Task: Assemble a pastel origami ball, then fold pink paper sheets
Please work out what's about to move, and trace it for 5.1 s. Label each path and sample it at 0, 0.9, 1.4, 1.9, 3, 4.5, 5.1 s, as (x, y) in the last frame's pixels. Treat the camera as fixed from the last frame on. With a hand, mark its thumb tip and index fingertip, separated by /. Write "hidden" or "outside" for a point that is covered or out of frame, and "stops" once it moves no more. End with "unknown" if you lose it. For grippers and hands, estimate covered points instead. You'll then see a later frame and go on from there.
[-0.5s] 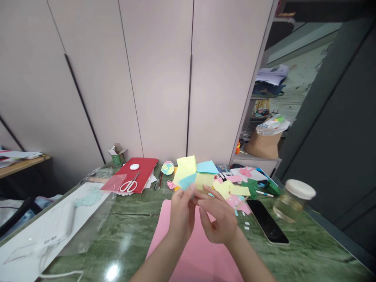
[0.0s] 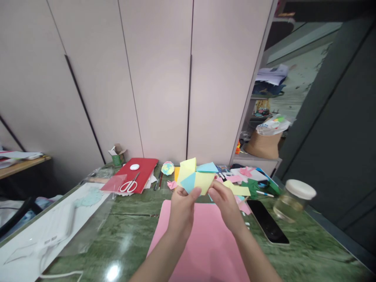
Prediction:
yellow and blue origami ball: (196, 177) (212, 179) (233, 176) (233, 174) (209, 227) stops
thin white tape roll: hidden hidden hidden hidden (199, 179) (189, 183) (189, 182)
left hand: (201, 185)/(197, 174) (212, 193)/(208, 181) (205, 210)/(205, 200) unknown
right hand: (206, 190)/(204, 195) (212, 186)/(208, 175) (236, 175)/(232, 168) (236, 174)/(240, 165) (212, 194)/(212, 174) (202, 201)/(200, 175) (208, 196)/(203, 178)

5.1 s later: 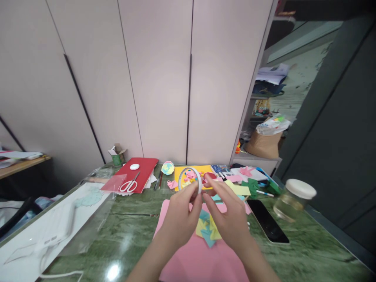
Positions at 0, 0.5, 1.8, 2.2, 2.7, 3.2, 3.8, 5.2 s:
yellow and blue origami ball: (207, 227) (207, 227) (214, 215) (218, 188) (212, 187) (198, 177) (195, 177) (196, 182)
thin white tape roll: (190, 182) (186, 183) hidden (187, 223) (188, 224) stops
left hand: (201, 194)/(203, 200) (197, 195)/(202, 189) (174, 203)/(182, 205) (192, 205)/(195, 202) (203, 189)/(209, 185) (200, 186)/(197, 181) (199, 192)/(199, 189) (202, 190)/(199, 177)
right hand: (208, 196)/(203, 178) (207, 194)/(202, 191) (221, 201)/(209, 185) (228, 179)/(235, 160) (232, 192)/(232, 189) (199, 209)/(192, 198) (207, 214)/(218, 188) (214, 191)/(221, 182)

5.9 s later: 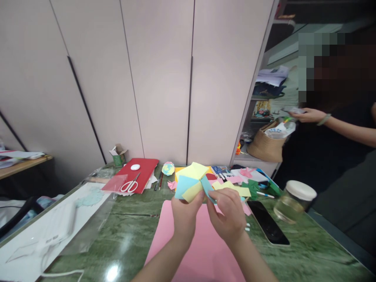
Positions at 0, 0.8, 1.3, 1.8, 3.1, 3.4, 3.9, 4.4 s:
yellow and blue origami ball: (193, 183) (194, 180) (196, 181) (197, 183) (196, 189) (198, 182) (211, 186) (214, 186)
left hand: (203, 190)/(200, 186) (195, 183)/(195, 180) (195, 185)/(195, 180) (195, 186)/(196, 180) (199, 188)/(196, 176) (197, 187)/(194, 175) (212, 196)/(211, 186) (212, 195)/(214, 186)
right hand: (211, 199)/(205, 200) (205, 199)/(202, 191) (207, 196)/(201, 187) (209, 193)/(201, 185) (221, 198)/(214, 180) (212, 195)/(218, 198) (213, 189)/(211, 180) (214, 188)/(214, 176)

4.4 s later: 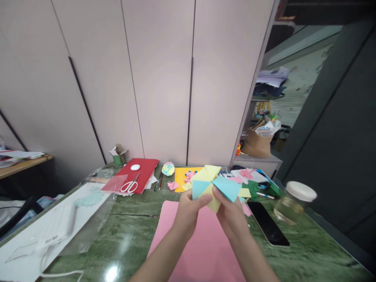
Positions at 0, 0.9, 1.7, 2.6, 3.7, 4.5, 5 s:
yellow and blue origami ball: (214, 186) (211, 186) (208, 185) (202, 181) stops
left hand: (212, 195)/(214, 186) (207, 192)/(210, 183) (205, 191)/(206, 180) (205, 193)/(202, 185) (208, 196)/(210, 193) (209, 197)/(209, 194) (209, 195)/(210, 190)
right hand: (214, 188)/(214, 177) (211, 190)/(208, 184) (213, 191)/(208, 185) (211, 195)/(209, 188) (210, 194)/(210, 193) (212, 192)/(215, 196) (212, 191)/(213, 192)

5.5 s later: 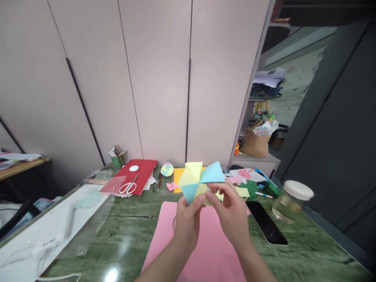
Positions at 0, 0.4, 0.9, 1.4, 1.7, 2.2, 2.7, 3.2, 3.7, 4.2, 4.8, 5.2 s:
left hand: (204, 195)/(205, 191) (204, 195)/(204, 195) (206, 196)/(207, 193) (205, 196)/(206, 196) (202, 194)/(201, 189) (193, 185)/(193, 177) (204, 192)/(203, 190) (203, 193)/(203, 190) (201, 192)/(201, 189) (206, 195)/(206, 197) (203, 194)/(203, 194) (204, 193)/(204, 193)
right hand: (208, 192)/(208, 189) (208, 193)/(208, 194) (211, 192)/(212, 195) (214, 193)/(211, 195) (213, 193)/(211, 196) (215, 194)/(214, 199) (214, 188)/(214, 191) (218, 186)/(220, 190) (219, 193)/(219, 197) (216, 194)/(216, 196) (218, 193)/(219, 194) (217, 193)/(216, 194)

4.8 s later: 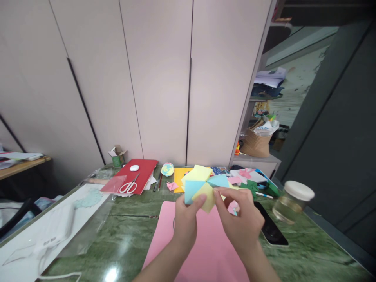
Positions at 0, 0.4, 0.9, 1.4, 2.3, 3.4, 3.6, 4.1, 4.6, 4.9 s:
yellow and blue origami ball: (203, 186) (203, 186) (199, 184) (198, 183) (200, 185) (191, 181) (189, 181) (190, 177) stops
left hand: (204, 194)/(204, 194) (204, 194)/(205, 193) (198, 186)/(199, 180) (195, 183)/(195, 176) (199, 189)/(197, 177) (197, 188)/(187, 178) (196, 187)/(186, 178) (197, 187)/(188, 179) (199, 188)/(192, 181) (199, 187)/(192, 182)
right hand: (219, 193)/(220, 194) (218, 193)/(216, 194) (229, 186)/(232, 183) (248, 195)/(245, 193) (222, 192)/(220, 190) (208, 198)/(206, 197) (207, 198)/(204, 197) (204, 202)/(199, 201) stops

